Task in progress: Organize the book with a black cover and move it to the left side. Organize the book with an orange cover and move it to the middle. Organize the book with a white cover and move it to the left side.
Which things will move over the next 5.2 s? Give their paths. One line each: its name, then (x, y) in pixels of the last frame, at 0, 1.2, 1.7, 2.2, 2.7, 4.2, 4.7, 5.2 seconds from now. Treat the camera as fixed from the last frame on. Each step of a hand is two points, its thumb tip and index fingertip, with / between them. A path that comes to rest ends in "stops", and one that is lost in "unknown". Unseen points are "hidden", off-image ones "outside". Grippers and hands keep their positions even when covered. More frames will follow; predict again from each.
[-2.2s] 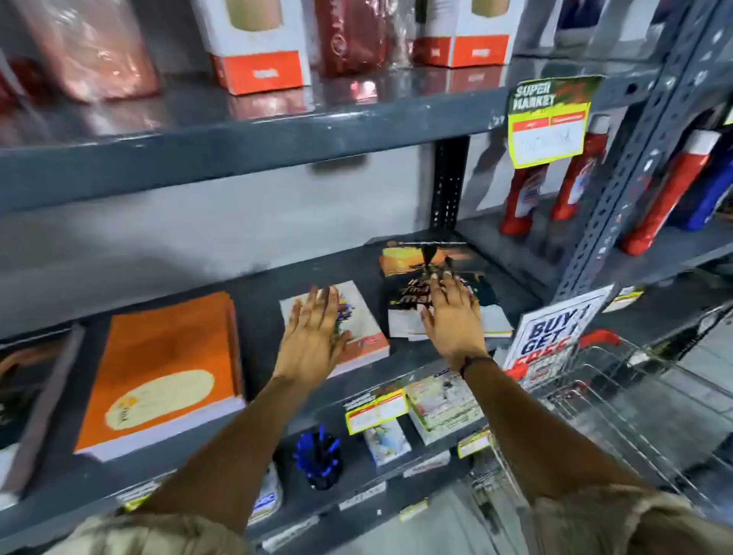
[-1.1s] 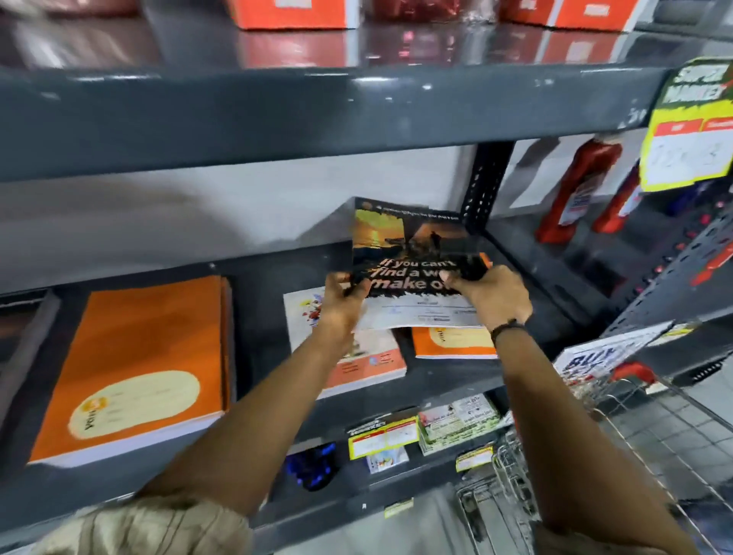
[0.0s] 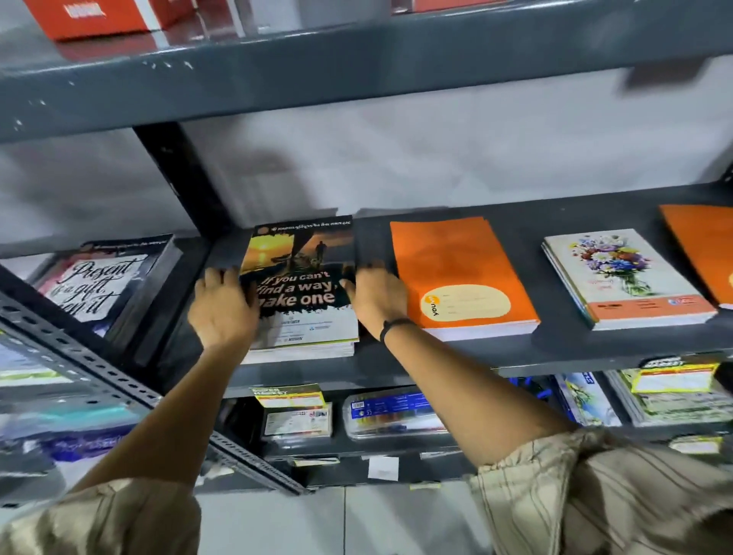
black book with quote on cover: (300, 281) hidden (276, 286) stops
orange notebook: (707, 249) outside (698, 213) (466, 262) (470, 265) (454, 263) stops
white book with flower cover: hidden hidden outside outside outside (730, 234) outside outside
left hand: (249, 283)/(233, 276) outside/(724, 272) (599, 250)/(587, 242) (414, 281)/(403, 279) (511, 248)/(506, 225) (607, 262)/(578, 269) outside/(728, 243) outside/(724, 240)
right hand: (347, 276)/(362, 276) outside outside (515, 284)/(510, 250) (589, 253)/(602, 240) (641, 245)/(665, 228) outside outside

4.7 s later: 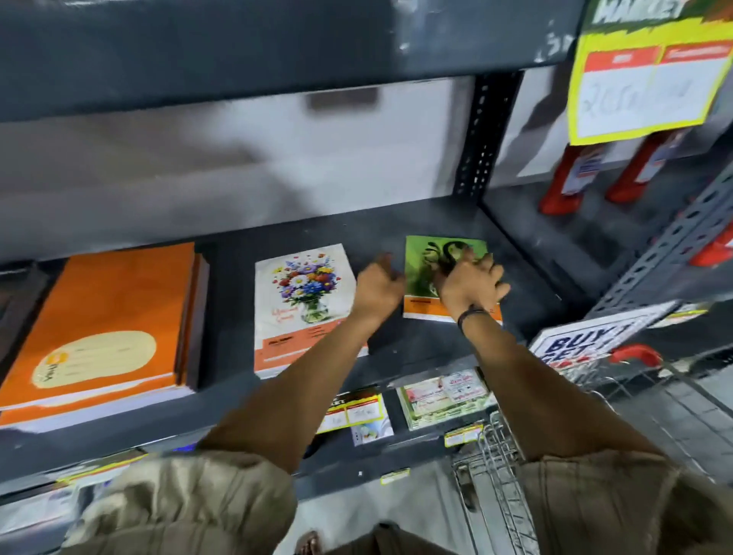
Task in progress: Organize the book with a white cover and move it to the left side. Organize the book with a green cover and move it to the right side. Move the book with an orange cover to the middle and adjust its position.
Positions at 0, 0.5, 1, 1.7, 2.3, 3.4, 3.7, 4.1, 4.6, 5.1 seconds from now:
orange notebook: (109, 323) (109, 323) (109, 323) (109, 323) (109, 323) (103, 319) (100, 325) (96, 334) (90, 333) (77, 338)
green Coffee book: (449, 278) (431, 260) (301, 277) (302, 287) (304, 304) (312, 300) stops
left hand: (401, 271)/(395, 269) (408, 265)/(403, 263) (288, 297)/(250, 285) (291, 367)/(271, 328) (286, 361)/(268, 337) (79, 392)/(30, 347) (75, 415)/(18, 350) (66, 416)/(17, 357) (60, 420)/(15, 358) (54, 422)/(14, 358)
right hand: (435, 264)/(467, 252) (429, 263)/(458, 254) (307, 282)/(338, 249) (336, 363)/(345, 315) (337, 361)/(362, 327) (129, 398)/(155, 331) (137, 404)/(175, 324) (143, 398)/(183, 334) (151, 399)/(185, 330) (142, 410)/(172, 347)

